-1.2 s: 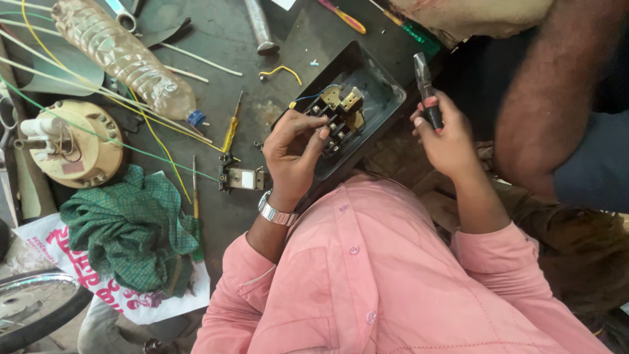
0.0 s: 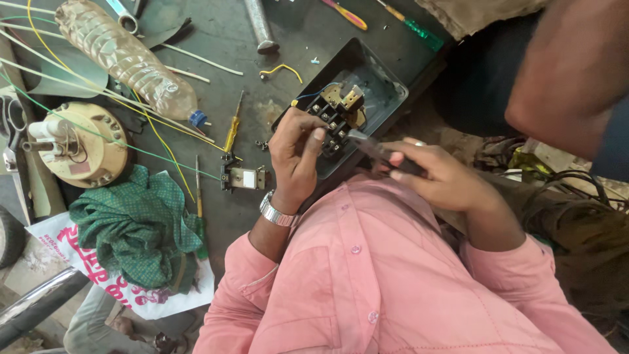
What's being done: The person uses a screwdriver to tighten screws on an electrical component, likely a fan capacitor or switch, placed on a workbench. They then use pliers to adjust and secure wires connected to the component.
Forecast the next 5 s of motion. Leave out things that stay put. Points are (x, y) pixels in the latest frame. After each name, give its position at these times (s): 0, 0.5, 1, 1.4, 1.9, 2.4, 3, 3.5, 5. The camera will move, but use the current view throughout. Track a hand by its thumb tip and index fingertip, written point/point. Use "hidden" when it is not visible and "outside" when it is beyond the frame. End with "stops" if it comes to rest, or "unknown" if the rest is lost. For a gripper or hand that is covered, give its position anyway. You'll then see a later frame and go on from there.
pliers with red and black handles: (385, 157) (369, 161) (371, 159) (372, 155) (370, 141) (370, 143) (377, 134) (365, 150) (367, 47)
left hand: (319, 129)/(320, 127) (324, 132)/(326, 127) (326, 136)/(329, 126) (326, 134)/(329, 126) (327, 127)/(325, 121) (330, 129)/(328, 125) (327, 137)/(328, 130) (320, 134)/(321, 127) (272, 165)/(254, 151)
right hand: (397, 177)/(382, 155) (384, 174)/(374, 169) (387, 172)/(369, 164) (375, 170)/(366, 165) (377, 158)/(360, 125) (374, 160)/(358, 131) (393, 152)/(371, 121) (373, 167)/(364, 165) (387, 86)/(388, 60)

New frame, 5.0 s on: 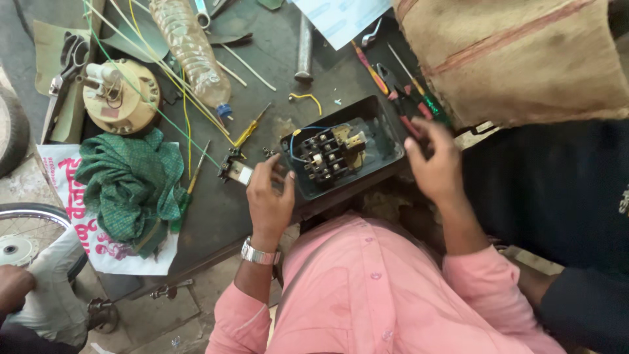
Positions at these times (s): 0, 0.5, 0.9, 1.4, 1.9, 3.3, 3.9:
left hand: (290, 172)/(280, 154) (297, 178)/(282, 156) (295, 178)/(280, 151) (258, 163)/(235, 127) (256, 154)/(229, 129) (256, 193)/(243, 159) (275, 187)/(255, 147)
right hand: (409, 139)/(416, 118) (403, 175)/(405, 151) (392, 182)/(401, 152) (391, 188)/(393, 168) (391, 185)/(391, 165) (403, 220)/(403, 202) (407, 226)/(402, 209)

